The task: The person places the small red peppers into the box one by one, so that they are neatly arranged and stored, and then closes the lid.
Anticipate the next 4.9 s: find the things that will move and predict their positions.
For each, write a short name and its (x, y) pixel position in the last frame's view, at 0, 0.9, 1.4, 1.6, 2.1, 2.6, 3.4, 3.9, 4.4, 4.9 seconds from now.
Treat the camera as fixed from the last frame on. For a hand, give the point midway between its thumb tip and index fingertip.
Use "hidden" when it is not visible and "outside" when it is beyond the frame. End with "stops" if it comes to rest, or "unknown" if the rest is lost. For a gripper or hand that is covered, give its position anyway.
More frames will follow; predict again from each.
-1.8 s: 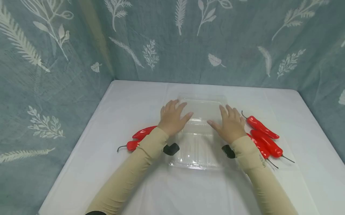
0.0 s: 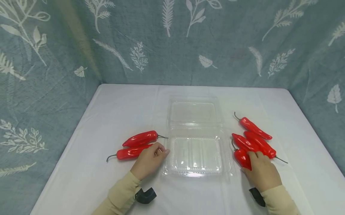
red chili pepper: (246, 162) (255, 150) (232, 133) (221, 129) (201, 134) (191, 140) (193, 141) stops
right hand: (235, 162) (244, 150) (221, 132) (210, 131) (192, 135) (185, 137) (186, 138) (186, 139) stops

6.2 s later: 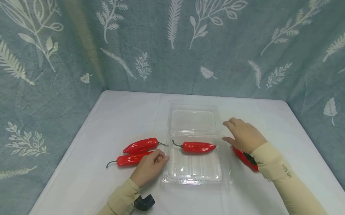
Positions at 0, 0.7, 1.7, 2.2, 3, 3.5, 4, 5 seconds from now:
red chili pepper: (253, 138) (253, 138) (252, 135) (253, 135) (255, 128) (244, 124) (230, 128) (196, 148)
right hand: (216, 131) (232, 130) (236, 132) (235, 133) (237, 126) (228, 124) (215, 128) (183, 144)

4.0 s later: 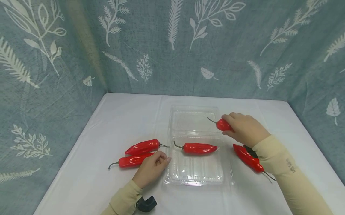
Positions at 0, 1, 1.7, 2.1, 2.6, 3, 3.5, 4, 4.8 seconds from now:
red chili pepper: (230, 127) (197, 147) (195, 154) (196, 155) (196, 158) (196, 158) (197, 158) stops
right hand: (216, 128) (184, 144) (181, 151) (180, 153) (181, 156) (181, 155) (181, 155) (181, 154) (205, 140)

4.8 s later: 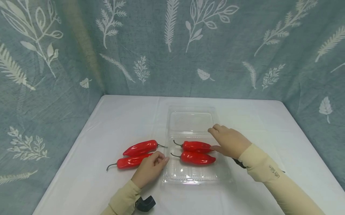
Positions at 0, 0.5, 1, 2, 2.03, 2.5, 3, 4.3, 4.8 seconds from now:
red chili pepper: (258, 154) (258, 154) (258, 154) (258, 153) (257, 153) (258, 153) (261, 147) (239, 134) (217, 144)
right hand: (203, 139) (230, 141) (244, 149) (246, 152) (246, 152) (246, 151) (248, 147) (230, 135) (208, 143)

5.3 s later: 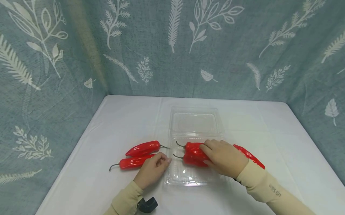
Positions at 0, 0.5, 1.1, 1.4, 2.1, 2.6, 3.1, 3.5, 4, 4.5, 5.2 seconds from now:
red chili pepper: (205, 156) (194, 166) (195, 171) (195, 173) (195, 173) (196, 173) stops
right hand: (195, 154) (188, 167) (187, 171) (187, 173) (186, 171) (186, 170) (193, 164) (215, 149) (239, 154) (239, 160) (239, 162)

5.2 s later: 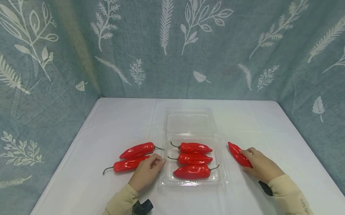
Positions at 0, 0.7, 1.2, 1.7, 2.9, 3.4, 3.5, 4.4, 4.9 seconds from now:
red chili pepper: (241, 157) (241, 157) (242, 158) (244, 152) (213, 136) (198, 140) (195, 142) (192, 145) (192, 146)
right hand: (232, 160) (233, 159) (234, 159) (237, 155) (209, 139) (196, 142) (194, 143) (189, 146) (189, 146)

